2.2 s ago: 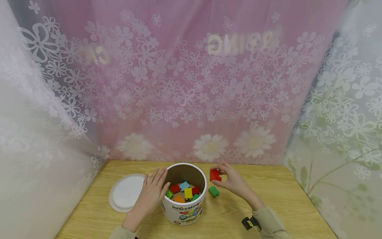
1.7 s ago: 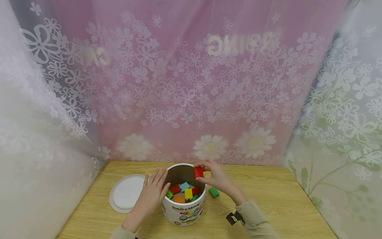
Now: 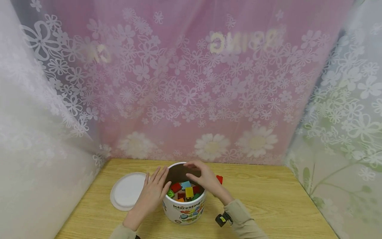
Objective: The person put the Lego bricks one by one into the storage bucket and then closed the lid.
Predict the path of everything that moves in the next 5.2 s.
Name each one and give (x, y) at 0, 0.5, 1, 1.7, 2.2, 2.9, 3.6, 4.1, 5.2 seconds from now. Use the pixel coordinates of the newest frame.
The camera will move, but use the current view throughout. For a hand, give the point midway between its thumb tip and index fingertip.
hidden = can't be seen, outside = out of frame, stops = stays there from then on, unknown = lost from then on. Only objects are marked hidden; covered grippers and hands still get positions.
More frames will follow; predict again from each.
green Lego brick: (215, 191) (215, 191) (215, 191) (215, 191) (214, 191) (217, 184) (218, 169) (214, 166) (189, 171)
right hand: (189, 170) (200, 166) (214, 168) (215, 185) (216, 190) (218, 184) (220, 167) (217, 165) (191, 170)

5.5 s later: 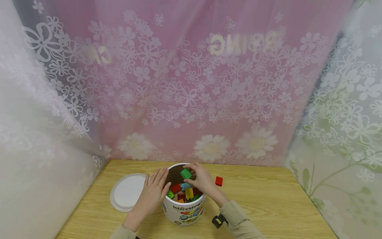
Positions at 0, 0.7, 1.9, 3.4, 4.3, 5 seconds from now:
green Lego brick: (186, 174) (173, 190) stops
red Lego brick: (219, 181) (219, 181) (219, 181) (219, 178) (214, 167) (206, 163)
right hand: (188, 174) (190, 168) (214, 165) (221, 178) (216, 166) (208, 163)

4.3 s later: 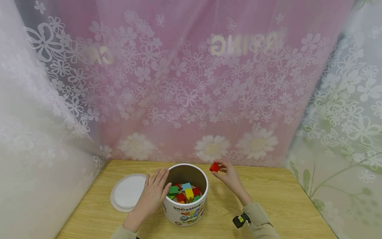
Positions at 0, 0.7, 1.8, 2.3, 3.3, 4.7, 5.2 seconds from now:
red Lego brick: (214, 167) (206, 163) (187, 172) (185, 174) (180, 188) stops
right hand: (217, 167) (208, 163) (190, 172) (188, 174) (190, 172) (159, 178) (144, 188)

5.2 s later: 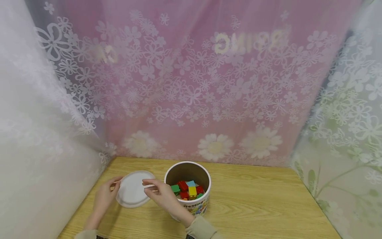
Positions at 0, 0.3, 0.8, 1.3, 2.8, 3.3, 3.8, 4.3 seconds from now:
round white bucket lid: (135, 189) (135, 189) (135, 189) (131, 192) (124, 189) (123, 180) (133, 172) (153, 167)
left hand: (126, 179) (119, 186) (120, 189) (117, 192) (109, 180) (106, 172) (116, 164) (135, 159)
right hand: (147, 184) (145, 189) (145, 193) (149, 194) (149, 186) (151, 177) (163, 168) (183, 164)

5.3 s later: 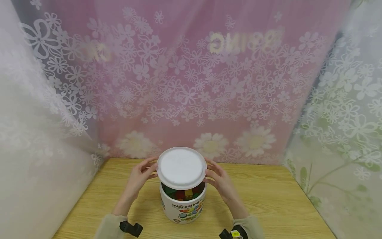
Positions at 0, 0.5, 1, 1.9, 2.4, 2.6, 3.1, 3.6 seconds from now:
round white bucket lid: (181, 168) (185, 166) (185, 161) (182, 163) (183, 171) (182, 175) (183, 178) (183, 180)
left hand: (162, 161) (165, 162) (163, 161) (162, 158) (164, 165) (164, 167) (165, 172) (165, 173)
right hand: (209, 164) (214, 163) (214, 163) (210, 161) (208, 167) (208, 171) (207, 174) (208, 175)

